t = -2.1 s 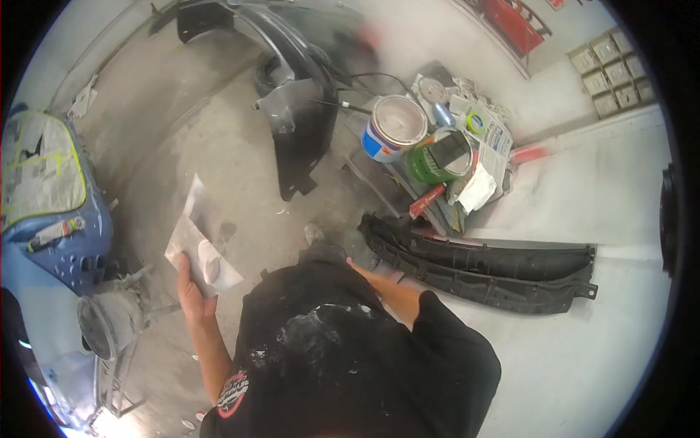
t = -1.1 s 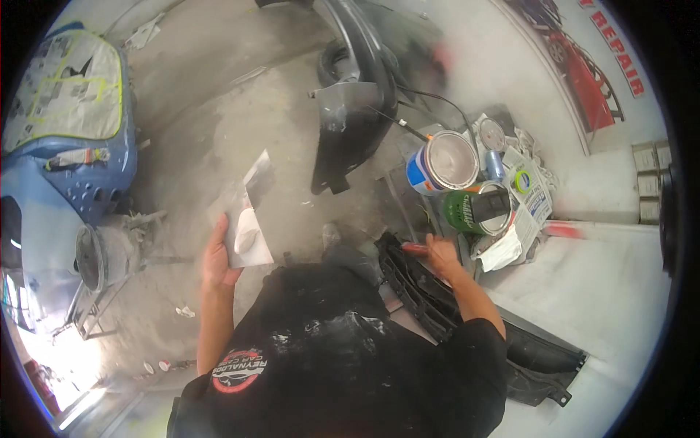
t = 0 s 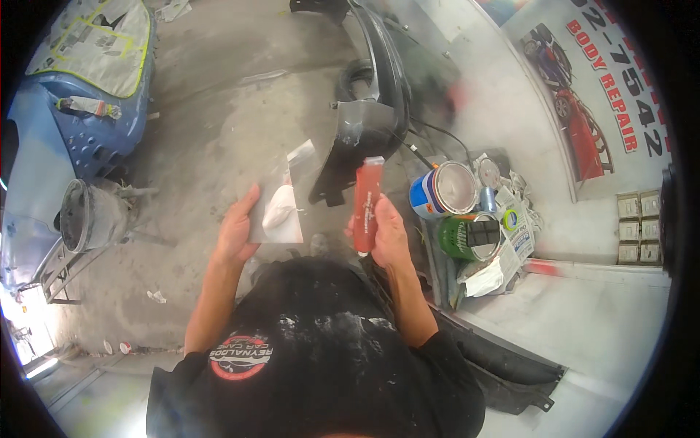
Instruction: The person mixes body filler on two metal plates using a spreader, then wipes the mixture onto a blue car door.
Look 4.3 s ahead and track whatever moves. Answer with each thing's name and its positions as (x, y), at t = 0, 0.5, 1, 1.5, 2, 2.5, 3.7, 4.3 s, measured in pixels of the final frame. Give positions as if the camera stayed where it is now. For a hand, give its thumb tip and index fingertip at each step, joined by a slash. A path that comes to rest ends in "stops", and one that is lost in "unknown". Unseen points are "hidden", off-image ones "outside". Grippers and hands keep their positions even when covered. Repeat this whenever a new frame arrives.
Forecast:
metal plate with body filler: (276, 212) (283, 226) (319, 220) (325, 219) (327, 217) (326, 210) (337, 214) (339, 210)
metal spreader plate: (302, 162) (314, 177) (343, 176) (349, 175) (354, 173) (332, 163) (365, 170) (368, 169)
red hardener tube: (366, 206) (380, 222) (377, 222) (385, 224) (387, 224) (382, 214) (392, 225) (405, 216)
left hand: (254, 186)/(275, 186) (267, 192)/(286, 197) (310, 196)/(321, 202) (323, 192)/(333, 200) (325, 191)/(336, 199) (317, 192)/(326, 195) (336, 191)/(343, 202) (334, 191)/(344, 197)
right hand: (378, 200)/(361, 201) (391, 199)/(376, 205) (374, 207)/(371, 208) (381, 208)/(380, 211) (382, 207)/(380, 209) (383, 209)/(390, 209) (393, 214)/(387, 212) (409, 209)/(405, 209)

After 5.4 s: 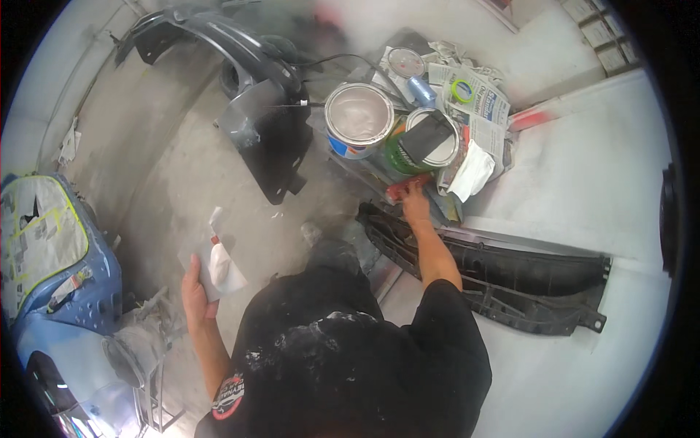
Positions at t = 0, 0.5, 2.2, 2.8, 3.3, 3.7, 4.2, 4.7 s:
metal plate with body filler: (214, 268) (219, 270) (178, 424) outside outside outside outside hidden
metal spreader plate: (215, 219) (199, 226) (161, 420) outside outside outside outside hidden
left hand: (192, 255)/(207, 248) (191, 267)/(206, 253) (179, 432)/(174, 422) outside outside outside outside outside
right hand: (405, 196)/(401, 188) (366, 221)/(367, 207) (142, 408)/(157, 412) (171, 413)/(176, 402) outside (176, 426)/(177, 417) outside outside

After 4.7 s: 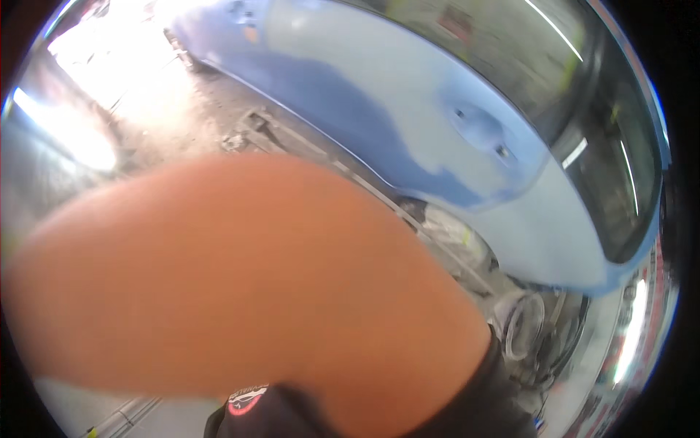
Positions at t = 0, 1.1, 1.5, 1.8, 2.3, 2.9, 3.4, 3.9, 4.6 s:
metal plate with body filler: hidden (180, 231) (192, 201) (203, 208) (201, 197) (209, 220) (203, 211) (211, 194) (195, 204)
metal spreader plate: hidden (175, 196) (192, 170) (202, 181) (198, 168) (208, 196) (202, 184) (212, 162) (195, 173)
left hand: (170, 270)/(180, 257) (163, 228)/(175, 220) (176, 198)/(188, 194) (187, 207)/(199, 203) (182, 197)/(193, 191) (191, 221)/(202, 218) (188, 208)/(200, 204) (193, 192)/(209, 187) (179, 202)/(193, 198)

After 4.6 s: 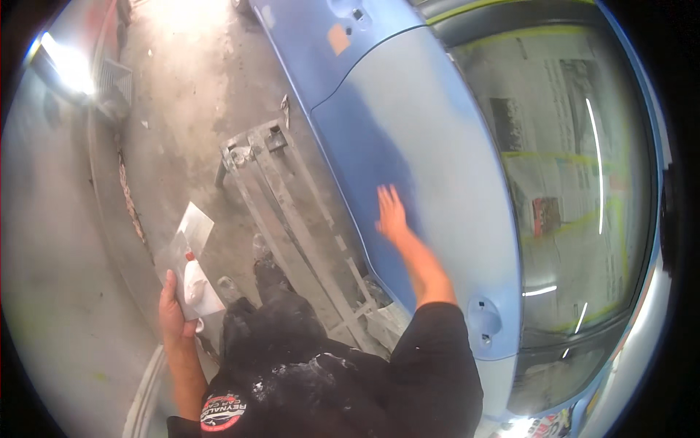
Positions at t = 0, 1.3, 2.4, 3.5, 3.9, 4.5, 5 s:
metal plate with body filler: (190, 279) (276, 378) (255, 405) (251, 360) (250, 368) (257, 381) (280, 407)
metal spreader plate: (196, 228) (303, 351) (263, 380) (243, 320) (237, 327) (266, 346) (305, 385)
left hand: (170, 274)/(186, 263) (267, 375)/(278, 364) (241, 405)/(250, 390) (233, 361)/(241, 344) (230, 368)/(238, 356) (238, 378)/(249, 364) (270, 404)/(280, 394)
right hand: (379, 223)/(383, 197) (328, 433)/(311, 419) (341, 411)/(338, 390) (428, 241)/(414, 217) (405, 174)/(402, 142) (434, 277)/(451, 255) (332, 396)/(324, 389)

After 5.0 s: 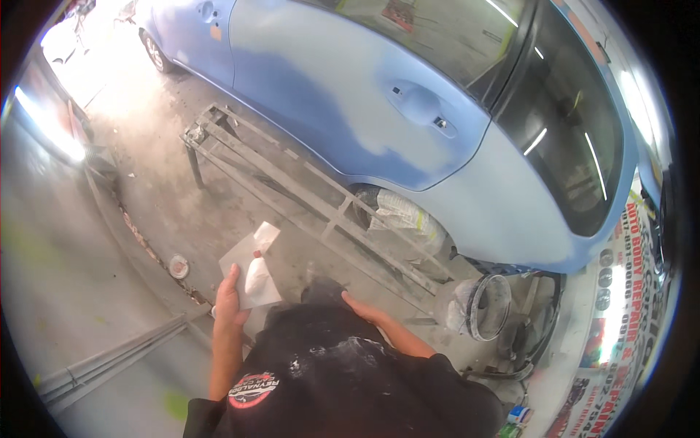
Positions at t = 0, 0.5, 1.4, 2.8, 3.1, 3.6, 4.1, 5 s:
metal plate with body filler: (252, 276) (315, 270) (426, 256) (440, 299) (412, 277) (410, 272) (426, 282) (431, 273)
metal spreader plate: (265, 235) (331, 230) hidden (458, 252) (467, 250) (442, 271) (466, 253) (461, 261)
left hand: (234, 265)/(248, 259) (302, 261)/(314, 254) (423, 247)/(422, 244) (438, 289)/(437, 287) (408, 271)/(409, 265) (402, 271)/(403, 258) (422, 272)/(433, 254) (430, 263)/(427, 272)
right hand: (344, 294)/(341, 299) (373, 311)/(357, 311) (400, 358)/(402, 340) (474, 261)/(456, 260) (479, 257)/(473, 253) (451, 285)/(446, 273) (478, 265)/(472, 243) (460, 277)/(453, 270)

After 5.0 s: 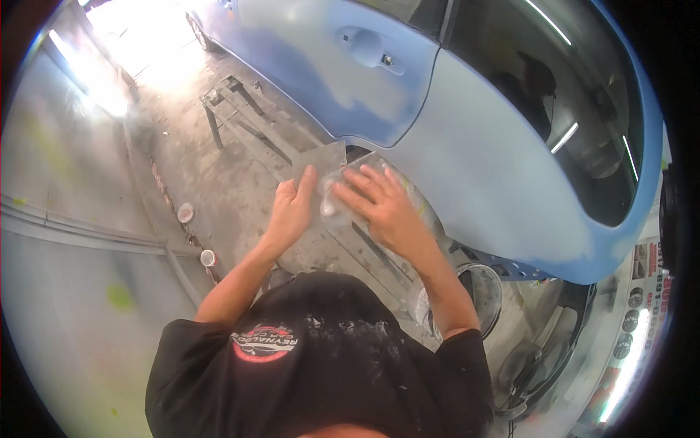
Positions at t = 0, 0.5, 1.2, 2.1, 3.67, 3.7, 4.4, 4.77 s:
metal plate with body filler: (323, 188) (271, 165) (187, 168) (181, 157) (158, 163) (160, 161) (167, 154) (171, 150)
metal spreader plate: (361, 177) (328, 214) (239, 139) (211, 142) (185, 134) (187, 129) (202, 139) (190, 131)
left hand: (312, 168)/(322, 190) (248, 155)/(268, 156) (171, 167)/(187, 168) (163, 152)/(180, 151) (148, 160)/(164, 168) (147, 161)/(163, 171) (153, 154)/(166, 153) (163, 147)/(178, 160)
right hand: (366, 204)/(342, 183) (351, 234)/(327, 221) (258, 165)/(234, 149) (229, 158)/(201, 146) (199, 152)/(173, 141) (198, 149)/(174, 137) (215, 152)/(187, 144) (207, 145)/(181, 141)

